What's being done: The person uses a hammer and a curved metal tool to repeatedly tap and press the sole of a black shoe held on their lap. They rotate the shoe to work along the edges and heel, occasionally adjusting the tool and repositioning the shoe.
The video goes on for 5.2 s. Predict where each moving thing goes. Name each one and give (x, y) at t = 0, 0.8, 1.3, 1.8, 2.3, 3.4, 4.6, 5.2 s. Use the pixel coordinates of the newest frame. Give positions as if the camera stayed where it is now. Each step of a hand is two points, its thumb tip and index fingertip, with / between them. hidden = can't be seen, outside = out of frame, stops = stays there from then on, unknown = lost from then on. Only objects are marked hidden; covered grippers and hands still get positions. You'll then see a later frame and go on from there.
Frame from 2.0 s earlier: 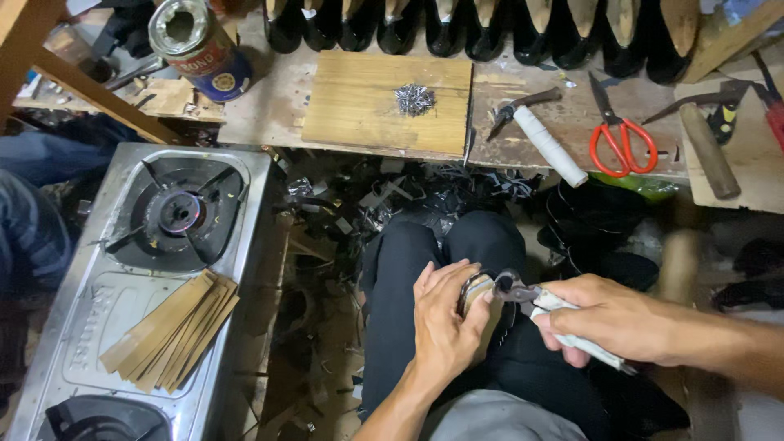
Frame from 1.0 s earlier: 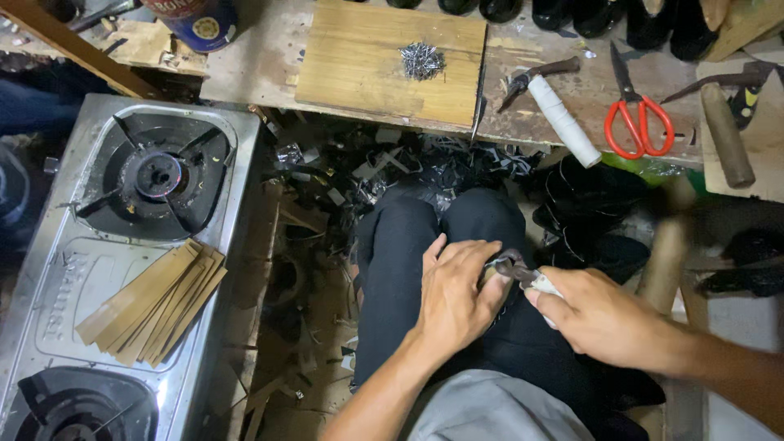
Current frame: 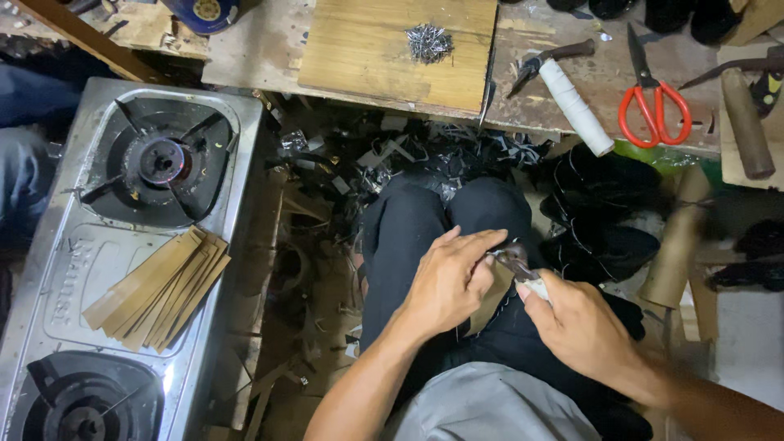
black shoe on a wooden last: (488, 298) (478, 302) (477, 305) (470, 288) (453, 277) (444, 256) (470, 342) (485, 327)
lasting pliers with white-wrapped handles: (529, 281) (523, 287) (511, 276) (579, 325) (542, 371) stops
left hand: (484, 265)/(501, 234) (488, 255)/(496, 241) (473, 263)/(488, 231) (451, 264)/(464, 223) (436, 248)/(431, 207) (394, 247)/(406, 238) (424, 320)/(428, 319) (452, 313)/(490, 295)
right hand: (525, 293)/(536, 297) (517, 297)/(527, 304) (499, 283)/(510, 299) (509, 298)/(510, 297) (537, 328)/(535, 311) (489, 307)/(507, 269) (523, 321)/(523, 322) (515, 300)/(504, 285)

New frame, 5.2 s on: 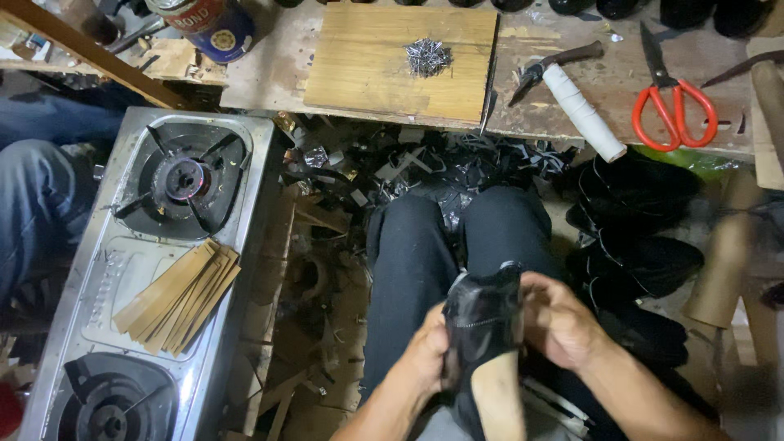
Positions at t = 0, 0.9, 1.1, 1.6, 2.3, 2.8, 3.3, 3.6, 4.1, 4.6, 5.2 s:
black shoe on a wooden last: (486, 349) (484, 251) (463, 257) (458, 248) (472, 254) (469, 255) (472, 255) (444, 260) (464, 236) (473, 250) (459, 232)
lasting pliers with white-wrapped handles: (548, 399) (548, 275) (539, 257) (522, 242) (598, 240) (538, 261) (581, 272) (639, 289) (464, 318) (460, 345) (429, 301)
left hand: (445, 333)/(491, 315) (507, 281)/(493, 249) (506, 279)/(493, 251) (497, 268)/(485, 246) (503, 277)/(498, 257) (504, 280)/(498, 256) (513, 285)/(502, 256) (536, 260)/(521, 238) (419, 279)/(407, 249) (426, 310)/(425, 288) (407, 274)/(403, 250)
right hand: (521, 320)/(510, 304) (555, 291)/(542, 289) (541, 264)/(532, 264) (521, 257)/(519, 242) (579, 243)/(571, 242) (530, 265)/(545, 275) (555, 277)/(554, 264) (601, 287)/(586, 244) (460, 322)/(450, 318) (476, 339)/(466, 322) (434, 287)/(442, 285)

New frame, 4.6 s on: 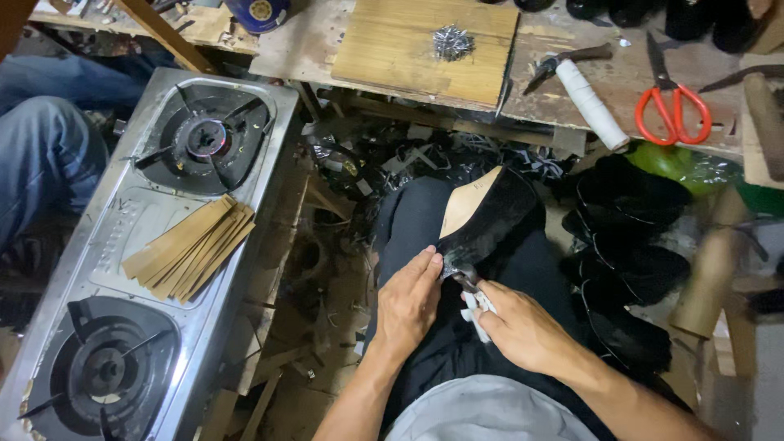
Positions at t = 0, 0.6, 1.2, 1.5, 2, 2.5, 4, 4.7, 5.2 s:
black shoe on a wooden last: (484, 223) (470, 210) (472, 202) (471, 205) (470, 202) (504, 252) (198, 101) (438, 266) (514, 283)
lasting pliers with white-wrapped handles: (473, 296) (449, 263) (452, 259) (483, 270) (454, 245) (572, 213) (245, 112) (515, 265) (551, 265)
left hand: (434, 279)/(437, 255) (418, 246)/(415, 225) (433, 237)/(430, 214) (430, 239)/(428, 211) (428, 250)/(424, 208) (418, 272)/(427, 239) (402, 245)/(406, 229) (424, 231)/(418, 206) (528, 268)/(517, 217)
right hand: (480, 309)/(470, 296) (441, 263)/(449, 262) (455, 268)/(461, 266) (472, 279)/(476, 266) (456, 256)/(461, 256) (590, 213)/(557, 224) (250, 116)/(235, 83) (501, 277)/(501, 277) (567, 282)/(547, 266)

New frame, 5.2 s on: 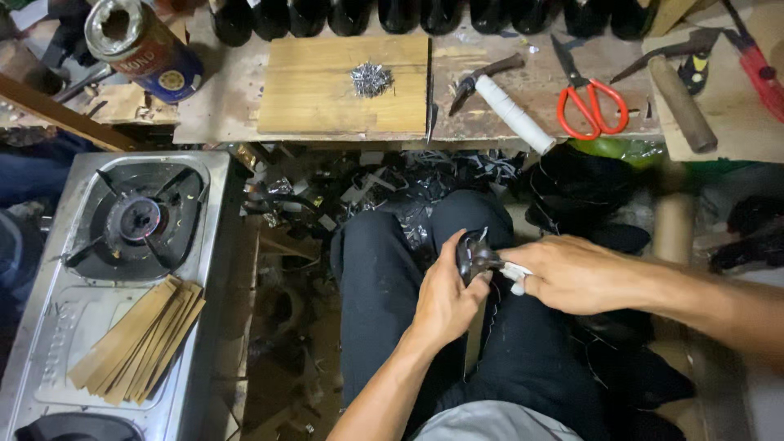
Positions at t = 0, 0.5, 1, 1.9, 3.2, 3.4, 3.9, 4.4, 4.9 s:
black shoe on a wooden last: (475, 294) (470, 301) (483, 298) (482, 300) (481, 304) (486, 309) (482, 311) (488, 322) (476, 317)
lasting pliers with white-wrapped handles: (506, 268) (498, 273) (525, 267) (513, 264) (508, 284) (526, 280) (509, 292) (533, 304) (510, 301)
left hand: (485, 277)/(465, 228) (463, 262)/(467, 229) (494, 270)/(478, 231) (479, 257)/(480, 230) (479, 263)/(477, 237) (492, 275)/(484, 242) (481, 268)/(485, 241) (487, 290)/(481, 254) (474, 273)/(480, 253)
right hand: (523, 284)/(504, 270) (509, 288)/(490, 252) (540, 280)/(526, 267) (543, 282)/(516, 243) (514, 300)/(508, 259) (534, 300)/(517, 256) (514, 307)/(513, 271) (541, 319)/(534, 311) (509, 312)/(517, 308)

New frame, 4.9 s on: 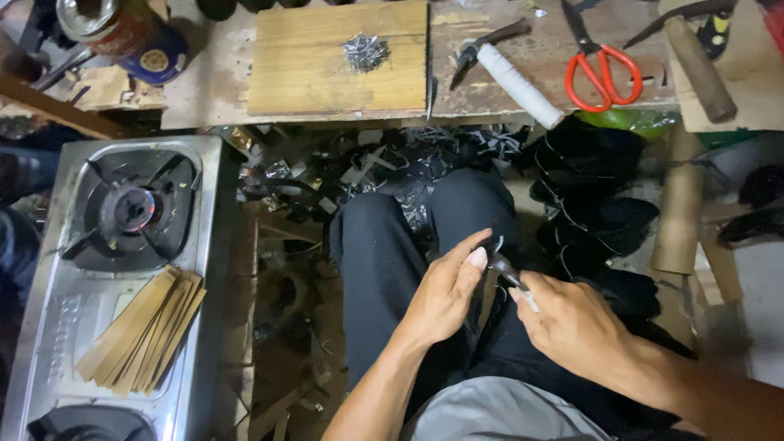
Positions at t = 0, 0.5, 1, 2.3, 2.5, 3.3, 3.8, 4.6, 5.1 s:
black shoe on a wooden last: (481, 304) (466, 291) (454, 290) (453, 291) (450, 292) (452, 289) (452, 290) (454, 290) (444, 294)
lasting pliers with white-wrapped handles: (517, 285) (491, 269) (505, 332) (506, 347) stops
hammer with white-wrapped handle: (510, 78) (510, 78) (510, 78) (558, 259) (484, 257) (487, 267) (605, 265) (526, 158) (545, 79)
left hand: (479, 258)/(485, 237) (460, 243)/(471, 226) (429, 240)/(437, 223) (404, 210)/(456, 214) (401, 209)/(450, 207) (385, 209)/(451, 203) (393, 209)/(452, 205) (420, 212)/(449, 206) (426, 224)/(428, 222)
right hand: (516, 298)/(524, 294) (491, 282)/(498, 273) (494, 339)/(497, 306) (534, 289)/(525, 275) (482, 273)/(491, 263) (495, 296)/(492, 266) (553, 285)/(532, 278) (525, 189)/(531, 165) (524, 139)/(529, 103)

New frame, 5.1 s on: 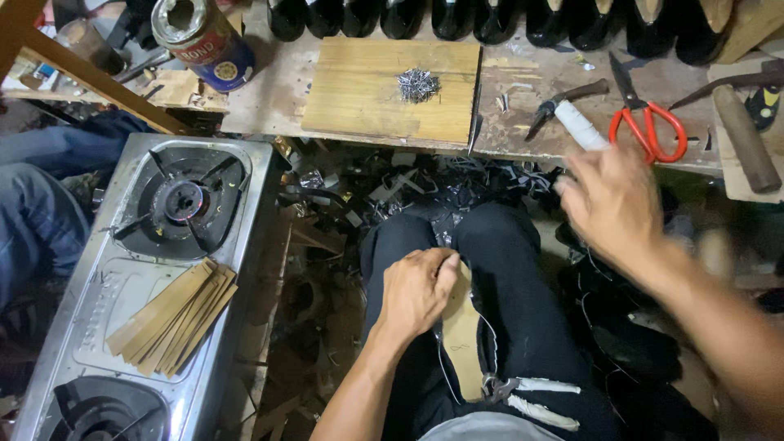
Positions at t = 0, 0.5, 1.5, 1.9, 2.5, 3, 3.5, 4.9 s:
black shoe on a wooden last: (464, 331) (465, 332) (484, 337) (487, 338) (457, 321) (462, 325) (489, 338) (429, 289)
lasting pliers with white-wrapped handles: (519, 393) (533, 396) (539, 360) (530, 337) (452, 81) (488, 244) (543, 308) (441, 286)
left hand: (455, 261)/(456, 258) (464, 296)/(454, 248) (489, 337)/(464, 263) (485, 336)/(476, 265) (454, 298)/(437, 249) (464, 299)/(442, 252) (499, 330)/(467, 269) (397, 270)/(406, 239)
right hand: (559, 190)/(568, 157) (542, 380)/(522, 368) (533, 384)/(519, 378) (524, 357)/(532, 364) (450, 88)/(453, 53) (491, 251)/(487, 249) (558, 319)/(554, 319) (465, 296)/(447, 251)

